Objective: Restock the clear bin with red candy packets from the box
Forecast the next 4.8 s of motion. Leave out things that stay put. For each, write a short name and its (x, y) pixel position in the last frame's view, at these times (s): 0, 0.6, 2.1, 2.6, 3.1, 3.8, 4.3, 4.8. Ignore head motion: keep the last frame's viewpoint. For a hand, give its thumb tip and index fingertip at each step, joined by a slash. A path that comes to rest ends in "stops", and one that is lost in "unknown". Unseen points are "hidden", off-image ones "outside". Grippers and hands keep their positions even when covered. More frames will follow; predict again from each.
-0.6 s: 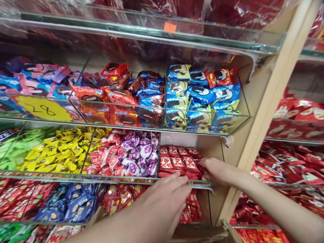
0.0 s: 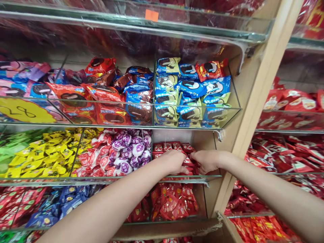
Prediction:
red and white candy packet: hidden hidden hidden hidden outside (170, 220) (171, 231) (167, 220)
left hand: (190, 176)/(184, 163) (190, 174)/(185, 160) outside outside outside/(174, 218) (172, 220)/(170, 190) (171, 235)/(168, 193) (163, 211)/(161, 192)
right hand: (201, 174)/(194, 165) (201, 173)/(191, 159) unknown

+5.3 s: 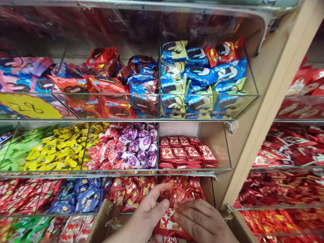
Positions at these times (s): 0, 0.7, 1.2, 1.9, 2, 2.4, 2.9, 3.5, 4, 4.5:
red and white candy packet: (170, 221) (173, 215) (189, 211) hidden hidden hidden hidden hidden hidden hidden
left hand: (171, 199)/(170, 185) (170, 217)/(180, 203) (175, 222)/(181, 225) (179, 239)/(183, 234) (179, 236)/(183, 234) (176, 235)/(182, 233) (176, 232)/(182, 232) (177, 232)/(181, 232) (176, 231)/(180, 230) (176, 232)/(180, 230)
right hand: (183, 230)/(173, 216) (189, 220)/(177, 208) (203, 208)/(195, 192) (166, 143)/(166, 143) (172, 139)/(171, 140) (191, 143)/(194, 142) unknown

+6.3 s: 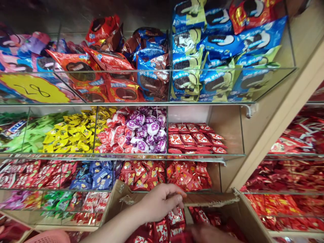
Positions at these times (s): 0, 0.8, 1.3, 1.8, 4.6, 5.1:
red and white candy packet: hidden (182, 192) (181, 184) (185, 199) hidden hidden
left hand: (183, 197)/(187, 199) (178, 176)/(180, 183) (188, 192)/(181, 172) (190, 198)/(187, 180) unknown
right hand: outside/(181, 241) (190, 196)/(188, 201) (195, 183)/(190, 181) (193, 189)/(196, 197) (186, 198)/(182, 202) unknown

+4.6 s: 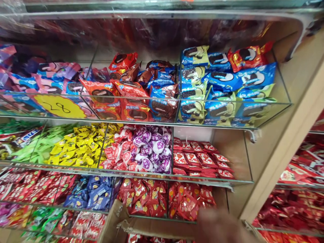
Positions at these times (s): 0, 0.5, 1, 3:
red and white candy packet: hidden hidden outside (191, 208)

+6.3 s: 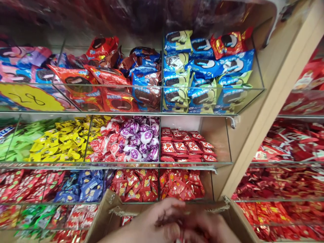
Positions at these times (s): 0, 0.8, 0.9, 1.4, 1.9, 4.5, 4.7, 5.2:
red and white candy packet: (177, 224) (181, 217) (180, 214) (181, 203) (175, 202) hidden hidden hidden
red and white candy packet: hidden hidden hidden hidden hidden (181, 232) (180, 207) (177, 205)
left hand: (182, 232)/(187, 208) (176, 217)/(176, 189) (176, 211)/(178, 189) (181, 208)/(174, 183) (174, 196)/(169, 184) outside/(190, 222) (188, 217)/(185, 211) (170, 191)/(164, 203)

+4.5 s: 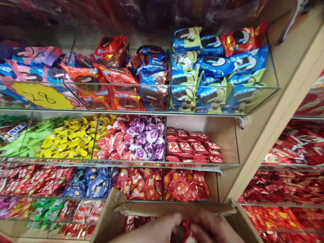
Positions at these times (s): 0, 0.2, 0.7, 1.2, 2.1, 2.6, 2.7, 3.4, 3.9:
red and white candy packet: (187, 233) (186, 208) (183, 205) (181, 210) (180, 205) (180, 208) (181, 204) (181, 216) hidden
left hand: outside/(196, 224) (194, 219)/(191, 213) (176, 191)/(170, 203) (176, 194)/(170, 203) (187, 215)/(182, 188) (185, 211)/(181, 187) (183, 204)/(180, 187) (178, 197)/(179, 185) (185, 213)/(183, 212)
right hand: (194, 222)/(194, 229) (193, 198)/(196, 209) (193, 192)/(193, 203) (183, 205)/(184, 211) (188, 205)/(189, 210) (190, 199)/(194, 211) (191, 199)/(193, 210) (197, 227)/(186, 219) (202, 128)/(199, 129)

